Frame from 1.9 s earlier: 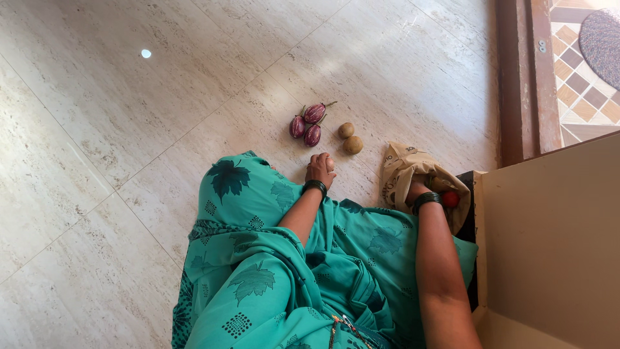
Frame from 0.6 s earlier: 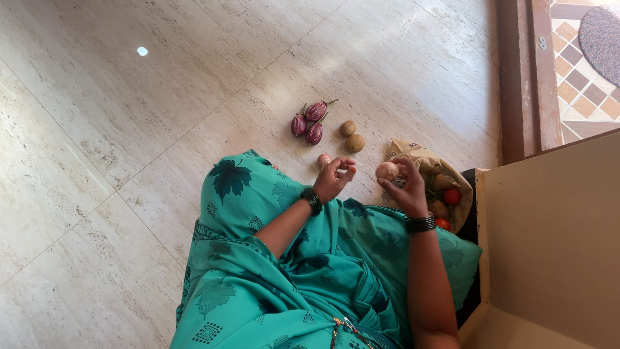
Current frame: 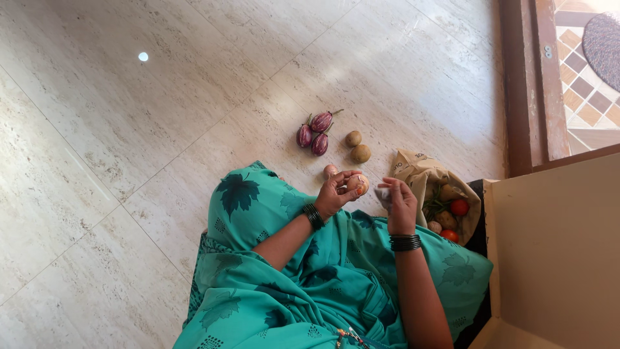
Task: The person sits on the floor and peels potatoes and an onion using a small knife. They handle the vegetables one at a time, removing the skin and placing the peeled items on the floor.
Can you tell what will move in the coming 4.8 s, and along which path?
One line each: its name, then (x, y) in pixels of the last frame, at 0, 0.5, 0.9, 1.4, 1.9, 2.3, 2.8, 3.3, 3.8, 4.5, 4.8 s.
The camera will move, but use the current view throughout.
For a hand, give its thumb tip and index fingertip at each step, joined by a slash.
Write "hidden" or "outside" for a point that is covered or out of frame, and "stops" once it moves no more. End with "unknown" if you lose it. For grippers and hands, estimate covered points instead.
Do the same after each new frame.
small grey scrap of cloth: (383, 196) (363, 182) (375, 188) (376, 188) (359, 182) (371, 188) (369, 183) (363, 182) (368, 191) stops
right hand: (393, 181)/(384, 178) (368, 187)/(366, 179) (375, 184)/(370, 179) (375, 186)/(372, 178) (363, 192)/(359, 181) (368, 187)/(365, 178) (374, 187)/(369, 176) (369, 188)/(365, 178) (365, 188)/(362, 181) (367, 186)/(364, 178) (365, 189)/(359, 181)

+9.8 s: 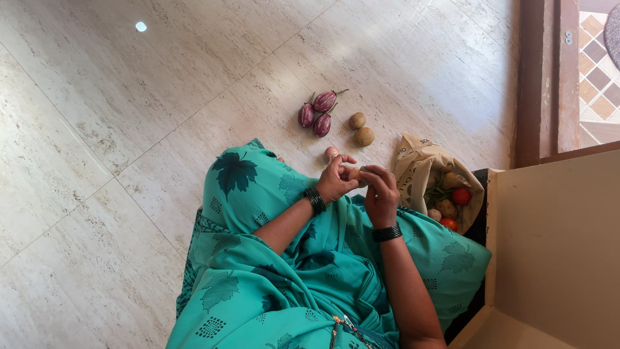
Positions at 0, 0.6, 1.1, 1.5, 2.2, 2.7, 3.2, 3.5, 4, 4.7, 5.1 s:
left hand: (358, 183)/(354, 162) (359, 182)/(355, 156) (359, 179)/(360, 161) (361, 178)/(362, 161) (360, 179)/(361, 165) (357, 182)/(360, 168) stops

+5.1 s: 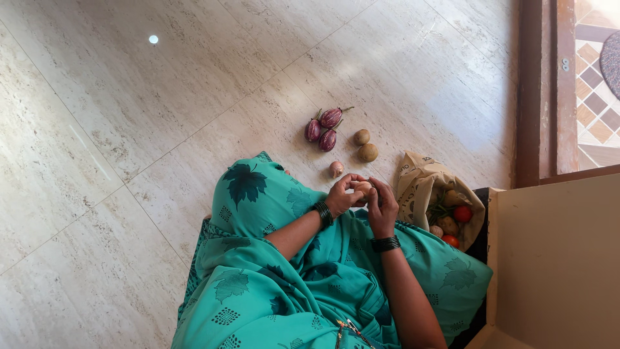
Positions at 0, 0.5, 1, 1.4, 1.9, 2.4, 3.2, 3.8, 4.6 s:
larger pale onion: (362, 190) (364, 187) (362, 178) (370, 177) stops
left hand: (364, 193)/(364, 181) (364, 191)/(368, 179) (365, 180)/(368, 170) (367, 183)/(372, 164) (366, 179)/(369, 169) (365, 180)/(363, 173) stops
right hand: (374, 189)/(373, 180) (376, 185)/(373, 178) (372, 181)/(369, 173) (387, 173)/(379, 164) (384, 171)/(378, 160) (375, 174)/(371, 163) (378, 174)/(370, 166) (378, 175)/(373, 164) (384, 175)/(374, 164)

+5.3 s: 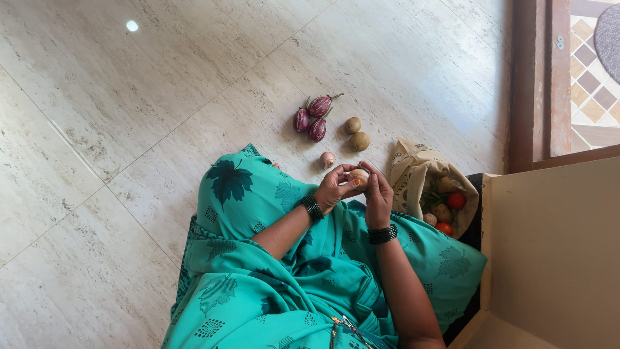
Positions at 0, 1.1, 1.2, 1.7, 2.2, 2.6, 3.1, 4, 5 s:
left hand: (357, 180)/(358, 170) (354, 174)/(355, 172) (353, 176)/(357, 171) (351, 173)/(353, 175) (353, 179)/(357, 173) (350, 177)/(350, 175) (350, 177)/(352, 172) (347, 172)/(345, 168) (354, 180)/(352, 169)
right hand: (374, 175)/(365, 163) (362, 179)/(360, 163) (367, 177)/(364, 161) (358, 184)/(352, 169) (370, 178)/(366, 162) (355, 185)/(351, 170) (366, 180)/(366, 162) (358, 184)/(360, 167) (370, 176)/(363, 163)

